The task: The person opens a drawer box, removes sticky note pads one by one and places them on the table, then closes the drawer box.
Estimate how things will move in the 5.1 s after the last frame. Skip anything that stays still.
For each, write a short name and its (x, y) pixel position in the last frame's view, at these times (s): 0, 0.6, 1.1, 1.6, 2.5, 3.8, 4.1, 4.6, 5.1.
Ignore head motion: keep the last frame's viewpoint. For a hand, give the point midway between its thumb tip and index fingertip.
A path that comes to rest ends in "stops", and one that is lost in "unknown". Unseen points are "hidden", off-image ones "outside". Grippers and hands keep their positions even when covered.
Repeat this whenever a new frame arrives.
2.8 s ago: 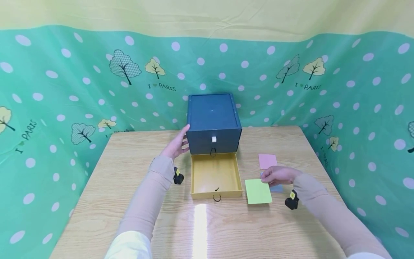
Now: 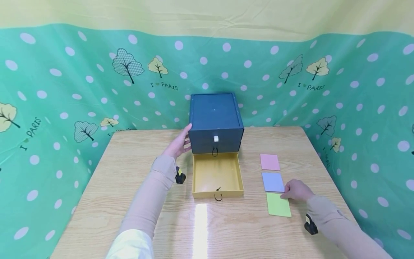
right hand: (284, 199) (284, 199) (283, 193) (273, 183) (254, 180) (221, 211) (214, 209) (211, 204) (211, 206)

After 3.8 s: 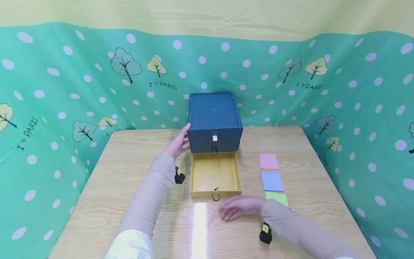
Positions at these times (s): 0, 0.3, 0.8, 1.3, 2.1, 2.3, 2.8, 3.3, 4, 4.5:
yellow drawer with black loop handle: (215, 175) (215, 175) (215, 175) (215, 174) (216, 173) (216, 172) (217, 169) (216, 167) stops
right hand: (220, 211) (213, 208) (210, 204) (210, 205) (211, 201) (211, 199) (211, 194) (211, 192) (210, 189) (210, 188)

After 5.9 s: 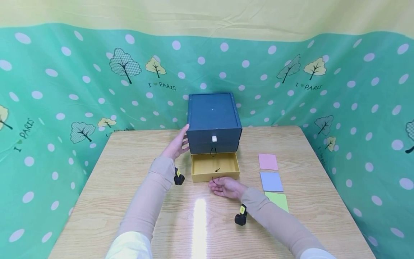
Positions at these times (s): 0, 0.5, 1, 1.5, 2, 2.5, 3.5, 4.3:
right hand: (210, 184) (210, 181) (210, 179) (210, 176) (209, 175) (209, 172) (209, 166) (208, 163)

